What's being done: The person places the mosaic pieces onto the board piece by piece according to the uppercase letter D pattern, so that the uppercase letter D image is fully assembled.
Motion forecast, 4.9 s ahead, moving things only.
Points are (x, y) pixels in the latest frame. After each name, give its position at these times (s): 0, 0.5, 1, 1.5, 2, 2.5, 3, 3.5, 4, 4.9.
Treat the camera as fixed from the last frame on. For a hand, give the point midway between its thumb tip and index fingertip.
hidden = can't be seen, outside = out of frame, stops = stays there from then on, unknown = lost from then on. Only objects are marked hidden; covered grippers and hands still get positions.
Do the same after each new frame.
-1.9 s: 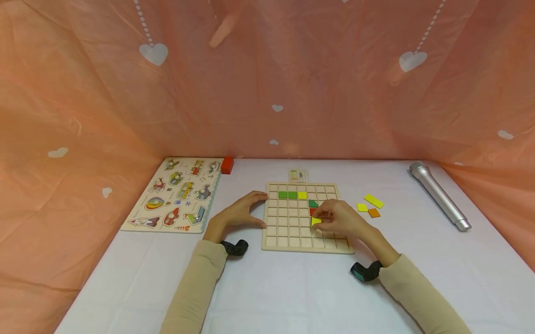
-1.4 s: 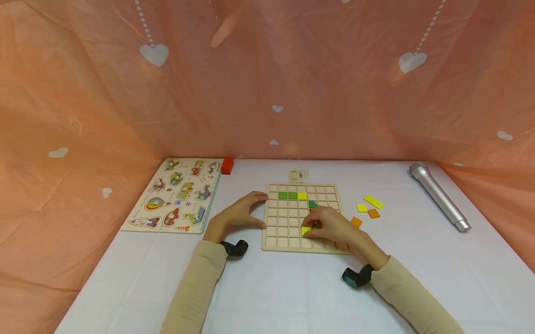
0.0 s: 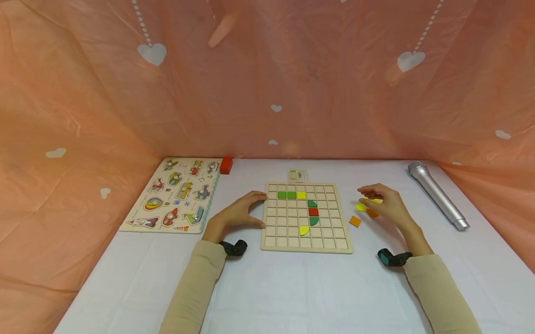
orange square tile: (372, 212) (372, 212) (372, 213) (341, 202) (298, 217) (294, 229) stops
orange square tile: (355, 221) (355, 221) (355, 221) (355, 221) (355, 221) (355, 221) (355, 221) (355, 221) (355, 221) (345, 215)
right hand: (357, 196) (368, 207) (368, 212) (337, 202) (293, 218) (287, 230) (287, 231) (320, 209) (349, 221) (340, 217)

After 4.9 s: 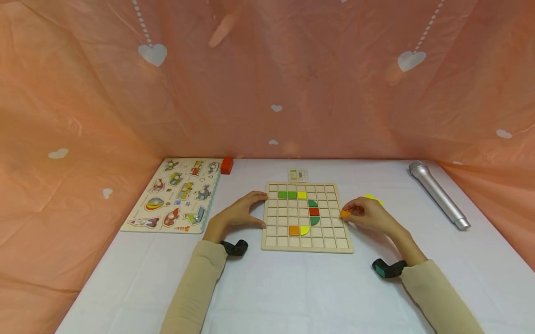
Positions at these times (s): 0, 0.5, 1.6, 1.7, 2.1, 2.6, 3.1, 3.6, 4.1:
orange square tile: (345, 214) (293, 223) (283, 230) stops
yellow square tile: (361, 206) (361, 206) (361, 206) (361, 206) (361, 206) (361, 206) (360, 207) (318, 202) (283, 217)
right hand: (340, 217) (289, 224) (277, 232) (277, 231) (308, 203) (353, 204) (355, 207) (313, 203) (278, 217)

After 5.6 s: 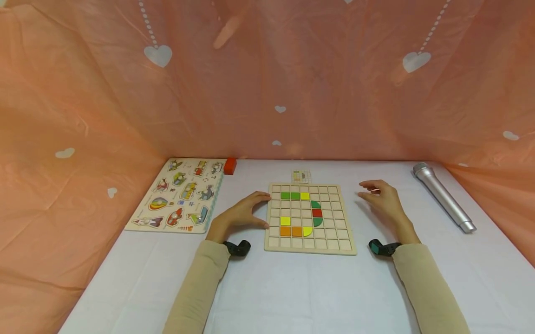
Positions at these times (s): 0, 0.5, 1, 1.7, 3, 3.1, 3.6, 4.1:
yellow square tile: hidden (372, 198) (364, 192) (298, 199) (284, 212) stops
right hand: (356, 189) (367, 196) (358, 191) (292, 199) (281, 207) (286, 203) (339, 191) (371, 199)

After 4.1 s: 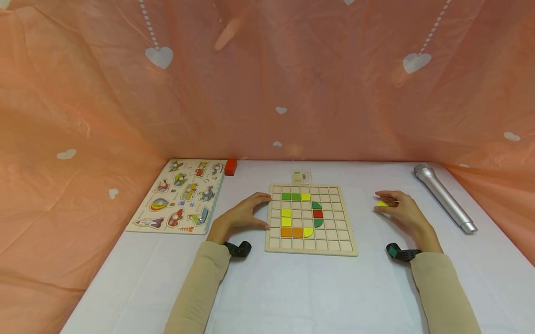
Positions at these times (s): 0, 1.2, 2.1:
yellow square tile: (382, 204) (340, 190) hidden
right hand: (372, 200) (335, 190) unknown

